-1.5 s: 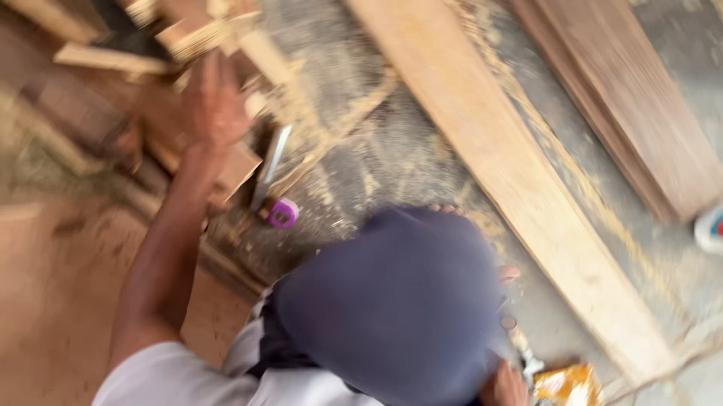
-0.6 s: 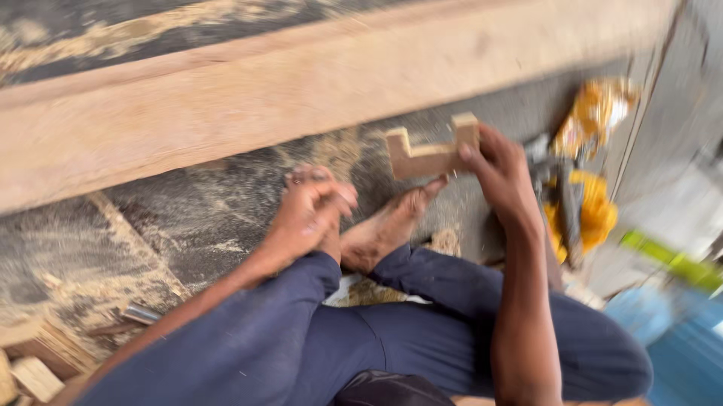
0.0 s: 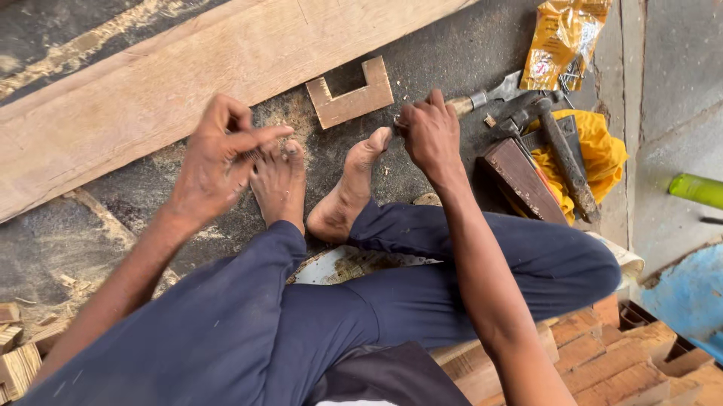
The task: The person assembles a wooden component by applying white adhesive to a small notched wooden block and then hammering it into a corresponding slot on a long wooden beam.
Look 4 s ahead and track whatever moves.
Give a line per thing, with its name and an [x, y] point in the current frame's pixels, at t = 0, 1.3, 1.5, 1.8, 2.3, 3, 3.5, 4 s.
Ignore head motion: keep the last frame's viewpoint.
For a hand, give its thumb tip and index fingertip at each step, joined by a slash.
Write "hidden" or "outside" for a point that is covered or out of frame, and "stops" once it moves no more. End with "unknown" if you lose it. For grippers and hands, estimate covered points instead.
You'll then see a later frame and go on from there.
wooden-handled hammer: [560, 152] [564, 169] [486, 188] [456, 180] [449, 179] stops
small steel nail: [399, 122] hidden hidden [387, 102] [394, 99] [391, 96] [397, 101] [397, 102]
left hand: [265, 148]/[286, 131] [395, 88]/[399, 79] [397, 91]/[397, 83] [383, 101]/[387, 92] [395, 96]/[397, 88] [393, 92]/[398, 83] [400, 104]/[401, 90] [396, 107]/[400, 94]
right hand: [404, 119]/[408, 118] [524, 207]/[527, 195] [458, 209]/[456, 211] [431, 198]/[430, 199] [430, 195]/[423, 201] stops

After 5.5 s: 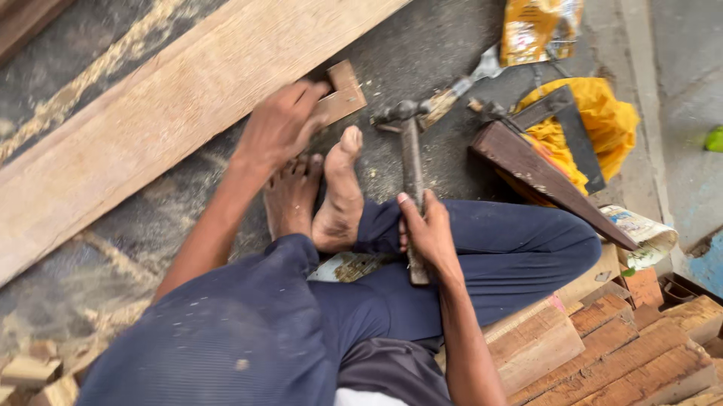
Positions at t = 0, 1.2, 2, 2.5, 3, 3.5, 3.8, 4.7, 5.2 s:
U-shaped notched wooden block: [337, 99] [454, 95] [396, 84] [388, 69] [392, 50] [384, 28] stops
wooden-handled hammer: [413, 180] [415, 178] [412, 189] [392, 187] [406, 173] [418, 156] [446, 131] [441, 102] [452, 98]
left hand: [324, 118]/[323, 87] [363, 164]/[387, 149] [364, 110]/[393, 82] [367, 98]/[382, 38] [370, 96]/[375, 39] [410, 46]/[418, 26] [408, 51]/[421, 24] [407, 43]/[416, 29] [407, 41]/[418, 30]
right hand: [399, 195]/[407, 205] [425, 162]/[428, 158] [419, 170]/[425, 166] [398, 167]/[406, 159] [406, 167]/[388, 166] [417, 167]/[403, 176] [431, 160]/[431, 170] [436, 139]/[450, 138] [443, 136]/[456, 140]

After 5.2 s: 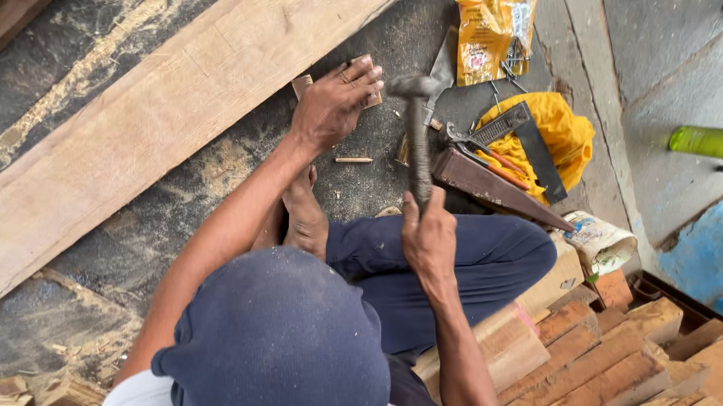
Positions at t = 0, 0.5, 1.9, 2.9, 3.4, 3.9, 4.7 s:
U-shaped notched wooden block: [343, 92] [347, 92] [381, 63] stops
wooden-handled hammer: [418, 156] [418, 149] [427, 193] [407, 197] [402, 197] [416, 151] [392, 130]
small steel nail: hidden hidden [518, 85] [347, 64] [356, 66] stops
left hand: [370, 97]/[381, 86] [364, 105]/[366, 47] [389, 138]/[392, 120] [353, 69]/[351, 70] [357, 70]/[355, 67] [349, 73]/[355, 68] [349, 69]/[352, 70]
right hand: [411, 195]/[425, 195] [412, 188]/[425, 186] [530, 94]/[533, 88] [400, 214]/[408, 188] [407, 206]/[387, 207] [398, 189]/[408, 191] [389, 170]/[409, 169]

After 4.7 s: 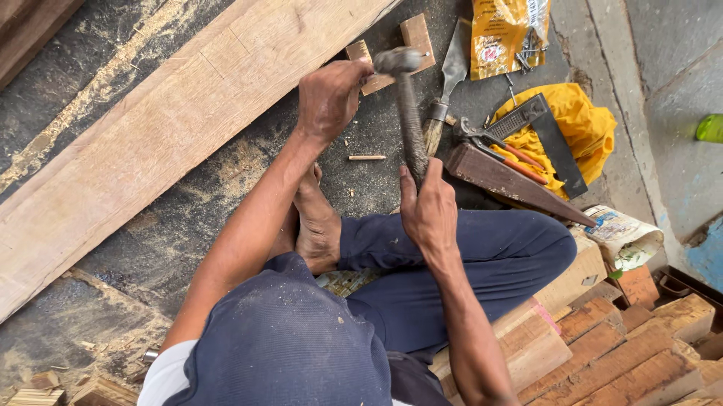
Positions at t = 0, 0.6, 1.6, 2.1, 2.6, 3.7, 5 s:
U-shaped notched wooden block: [395, 59] [381, 61] [393, 60] [385, 63] [121, 137] [17, 122] [17, 122]
wooden-handled hammer: [411, 130] [417, 136] [400, 133] [367, 213] [348, 236] stops
white plastic glue jar: hidden hidden hidden hidden hidden [182, 225] [203, 211]
round blue jar lid: hidden hidden hidden hidden hidden [339, 180] [402, 179]
small steel nail: [372, 71] [365, 75] [38, 154] stops
left hand: [366, 69]/[368, 70] [369, 84]/[365, 58] [374, 94]/[358, 70] [364, 78]/[366, 81] [48, 142]/[84, 149] [301, 212]/[269, 167] [306, 208]/[270, 170]
right hand: [407, 170]/[426, 168] [405, 176]/[421, 178] [399, 170]/[418, 173] [380, 218]/[390, 221] outside [287, 236]/[294, 157] [386, 165]/[332, 163]

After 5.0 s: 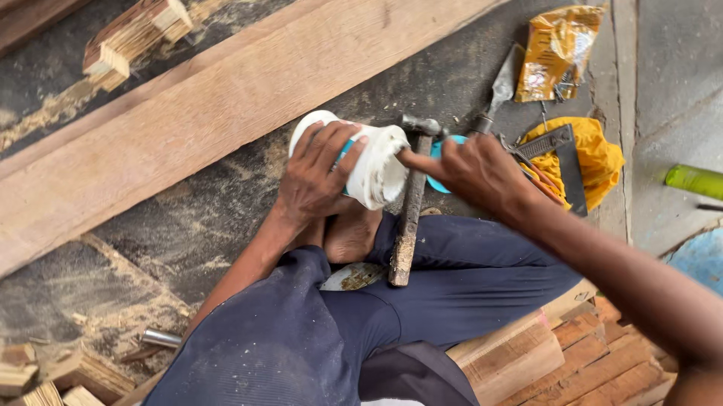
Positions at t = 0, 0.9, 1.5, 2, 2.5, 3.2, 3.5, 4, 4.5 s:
U-shaped notched wooden block: [136, 37] [136, 37] [136, 37] [136, 37] [122, 70] [256, 189] [316, 192] [319, 198] [327, 172]
white plastic glue jar: [348, 158] [381, 144] [397, 88] outside outside outside hidden hidden hidden
left hand: [376, 186]/[364, 140] [389, 174]/[400, 158] [396, 124]/[396, 79] unknown
right hand: [452, 158]/[402, 147] [447, 231]/[431, 207] [460, 225]/[432, 187] [505, 227]/[476, 183] [346, 152]/[322, 92] [296, 259]/[386, 153] [359, 257]/[360, 156] [343, 199]/[353, 127] [450, 170]/[353, 192]

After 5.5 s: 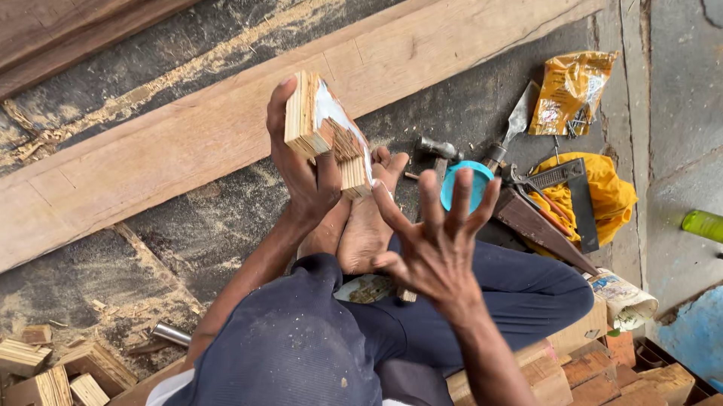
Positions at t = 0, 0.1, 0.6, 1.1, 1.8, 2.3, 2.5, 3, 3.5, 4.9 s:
U-shaped notched wooden block: [333, 133] [332, 132] [344, 128] [368, 156] [360, 154] [367, 154] [368, 149] [355, 135] [353, 125] [373, 146]
left hand: [326, 133]/[296, 89] [327, 130]/[298, 86] [332, 125]/[307, 84] [363, 142]/[355, 97] [349, 128]/[355, 94] [358, 129]/[361, 96] [355, 129]/[356, 92] [337, 119]/[322, 86] [331, 115]/[300, 84] [353, 139]/[333, 99]
right hand: [372, 255]/[376, 183] [418, 250]/[382, 193] [459, 229]/[377, 186] [437, 186]/[373, 128] [423, 186]/[379, 138] [423, 183]/[390, 170] [406, 205]/[395, 157] [429, 225]/[400, 165] [383, 199]/[413, 145] [439, 201]/[441, 172]

